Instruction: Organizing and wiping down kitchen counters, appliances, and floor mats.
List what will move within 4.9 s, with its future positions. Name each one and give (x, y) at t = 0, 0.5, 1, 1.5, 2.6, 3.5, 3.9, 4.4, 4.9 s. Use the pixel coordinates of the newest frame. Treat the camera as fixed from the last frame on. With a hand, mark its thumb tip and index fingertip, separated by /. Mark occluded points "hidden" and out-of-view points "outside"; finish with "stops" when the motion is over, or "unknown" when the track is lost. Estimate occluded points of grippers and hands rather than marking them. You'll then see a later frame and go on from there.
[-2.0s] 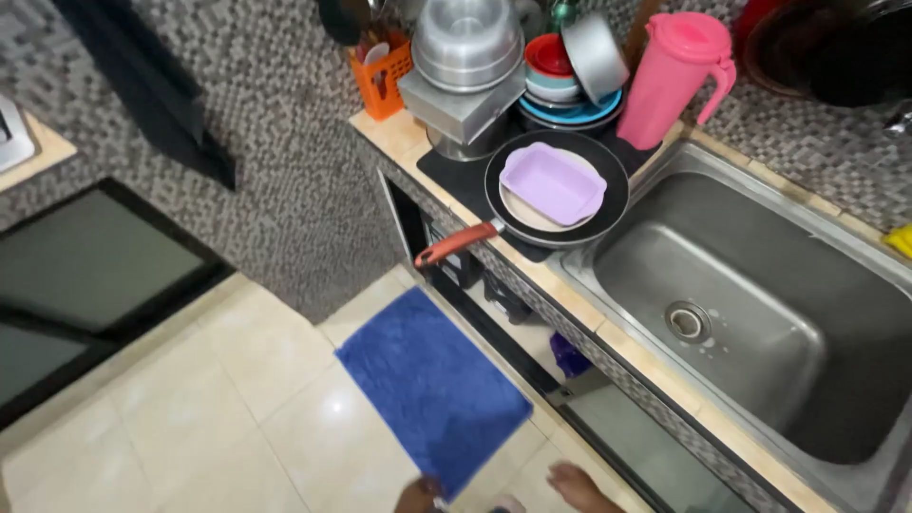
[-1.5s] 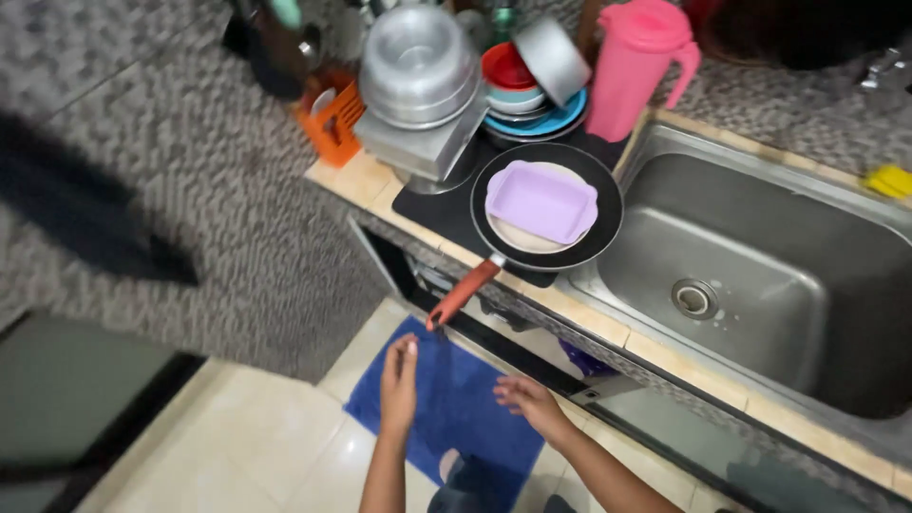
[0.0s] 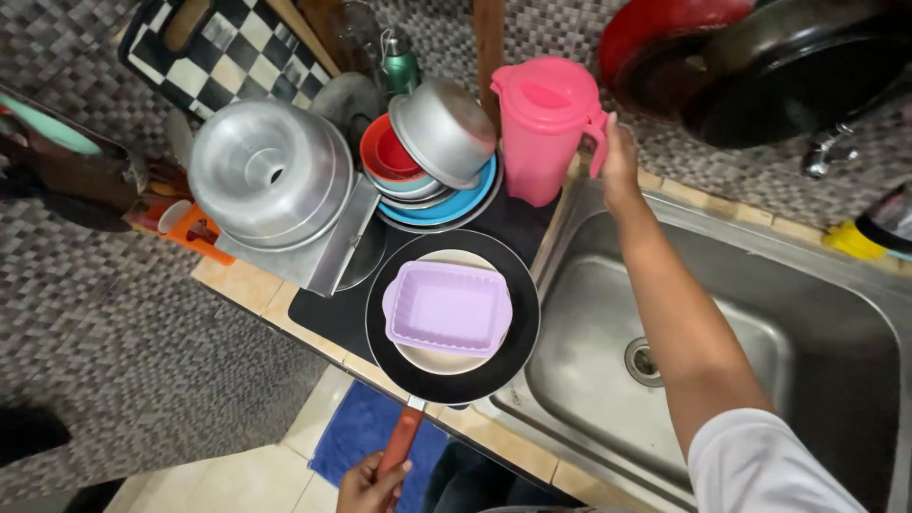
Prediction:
pink plastic pitcher: (546, 128) (549, 124) (554, 102) (559, 92) (606, 112) stops
black frying pan with red handle: (452, 318) (459, 352) (464, 338) (468, 332) (445, 305) (430, 352) stops
upturned aluminium bowl: (443, 131) (443, 131) (443, 131) (443, 131) (443, 131) (443, 131) (443, 131) (494, 148) (481, 127)
left hand: (407, 466)/(404, 465) (428, 481)/(422, 471) (437, 476)/(434, 461) (443, 472)/(435, 463) (422, 451)/(419, 442) (404, 344)/(379, 331) (445, 249)/(451, 245) (458, 233)/(430, 231) (446, 227)/(436, 229)
right hand: (615, 114)/(592, 123) (615, 116)/(599, 141) (627, 84)/(613, 95) (642, 92)/(617, 93) (517, 247)/(508, 242) (524, 205)/(509, 209) (521, 210)/(518, 212) (516, 203)/(514, 201) (508, 193)/(511, 174)

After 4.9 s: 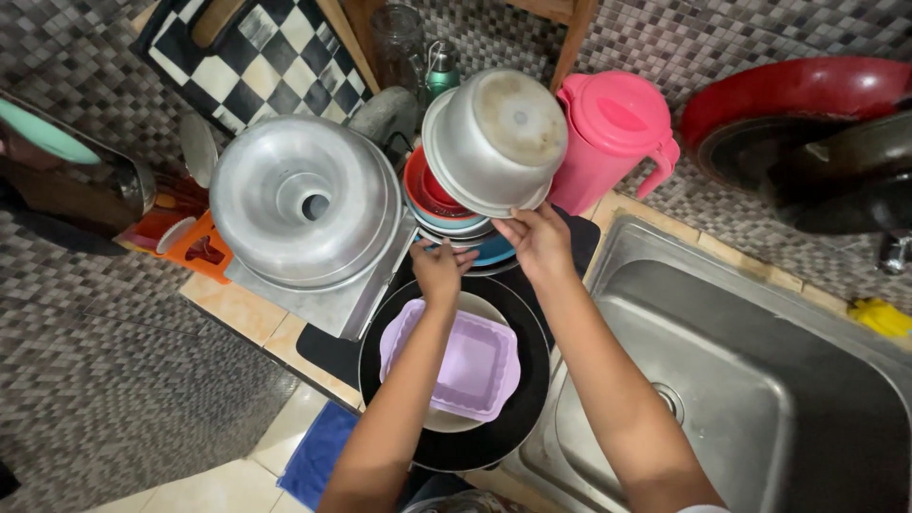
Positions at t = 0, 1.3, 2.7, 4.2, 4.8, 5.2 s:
black frying pan with red handle: (456, 373) (456, 373) (444, 318) outside stops
lilac rectangular baking dish: (462, 362) (462, 362) (462, 362) (767, 458) outside outside
upturned aluminium bowl: (496, 143) (491, 184) (390, 129) stops
left hand: (446, 237)/(434, 238) (450, 233)/(453, 245) (354, 326)/(350, 331) (665, 429)/(662, 423) outside outside
right hand: (516, 210)/(519, 191) (519, 234)/(528, 221) (528, 283)/(530, 277) outside outside outside

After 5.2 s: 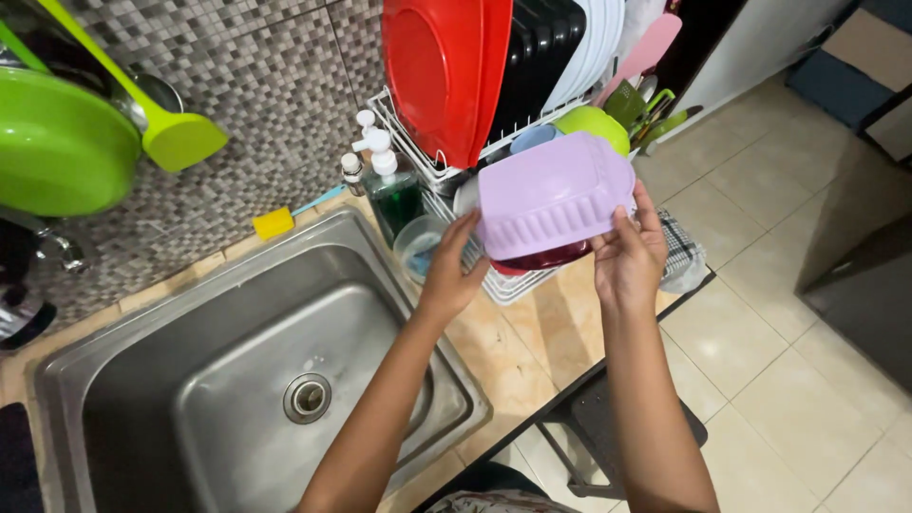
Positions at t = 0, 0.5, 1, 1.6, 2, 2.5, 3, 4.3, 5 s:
lilac rectangular baking dish: (553, 195) (621, 184) (589, 178) (376, 178) hidden hidden hidden hidden hidden
chrome tap handle: (61, 249) (61, 249) (61, 249) (61, 249) (61, 249) (61, 249) (61, 249) (61, 249) outside
left hand: (485, 257)/(478, 210) (570, 239)/(545, 196) (536, 227)/(514, 194) (268, 397)/(261, 396) outside outside outside (173, 343)/(189, 332) (160, 335)/(170, 314)
right hand: (621, 209)/(632, 179) (673, 203)/(696, 179) (623, 204)/(660, 174) (302, 338)/(305, 284) outside outside outside (158, 298)/(155, 297) (95, 310)/(37, 278)

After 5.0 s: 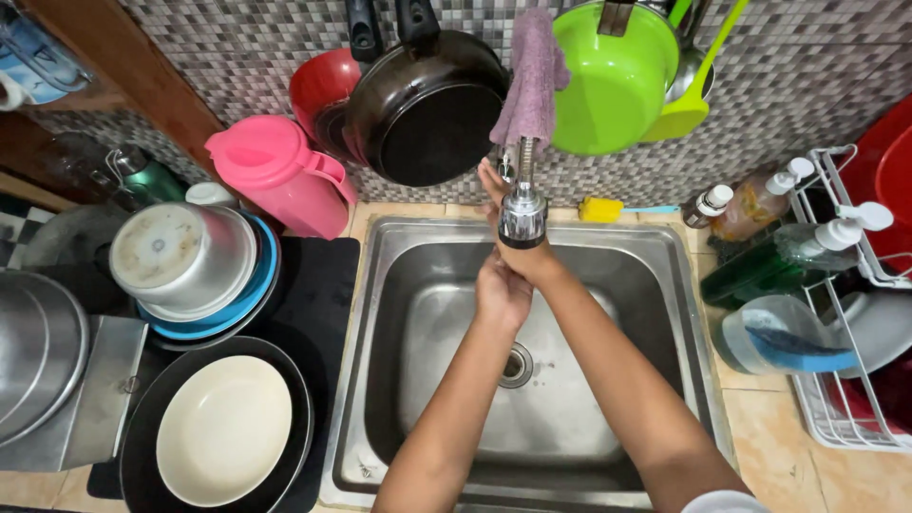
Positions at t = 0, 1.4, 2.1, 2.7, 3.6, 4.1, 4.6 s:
chrome tap handle: (506, 168) (525, 140) (577, 99) (577, 99) hidden hidden hidden
left hand: (496, 247)/(514, 236) (525, 261)/(518, 277) (548, 262)/(543, 272) (541, 326)/(541, 318) (357, 333)/(346, 312) outside outside
right hand: (493, 213)/(485, 166) (516, 156)/(516, 135) (610, 229)/(600, 232) (570, 309)/(577, 312) (377, 297)/(363, 289) outside outside

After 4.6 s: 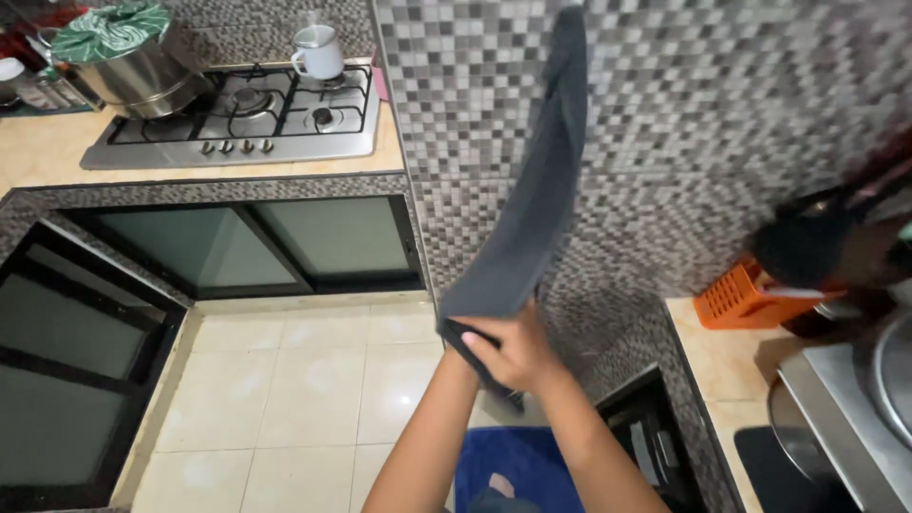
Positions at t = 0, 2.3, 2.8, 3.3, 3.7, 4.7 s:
left hand: (493, 271)/(501, 257) outside outside unknown
right hand: (481, 331)/(479, 317) outside outside unknown

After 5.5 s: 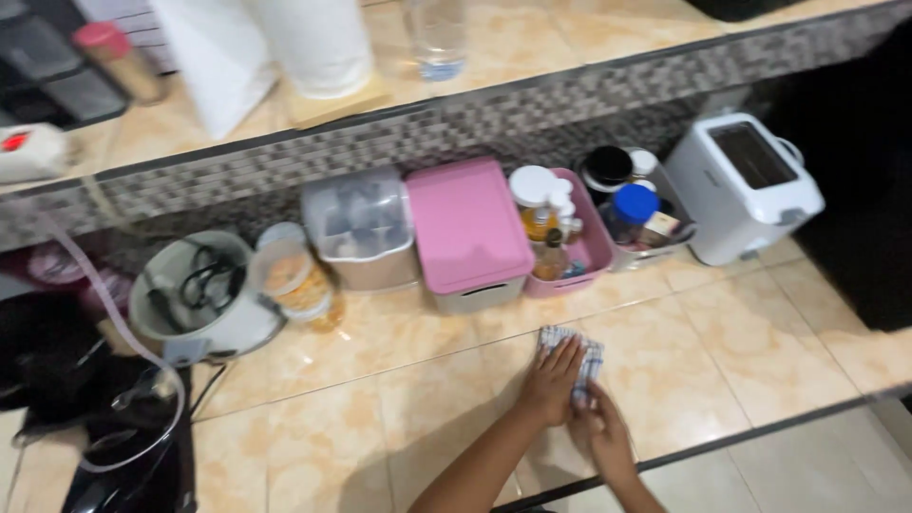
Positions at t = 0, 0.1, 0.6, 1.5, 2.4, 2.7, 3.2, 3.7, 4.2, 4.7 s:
small blue-and-white checkered cloth: (573, 361) (580, 360) (505, 412) (597, 377) (774, 377) (833, 377) (760, 406) outside outside outside
left hand: (572, 405)/(581, 347) (592, 410)/(586, 344) (526, 444)/(525, 403) (573, 438)/(584, 420) (606, 415)/(611, 409) (647, 398)/(651, 394) (808, 426)/(806, 392) outside outside outside
right hand: (584, 406)/(587, 382) (603, 395)/(609, 371) (475, 454)/(494, 408) (576, 402)/(601, 371) (560, 453)/(562, 423) (806, 412)/(826, 379) (738, 430)/(729, 398) outside outside outside

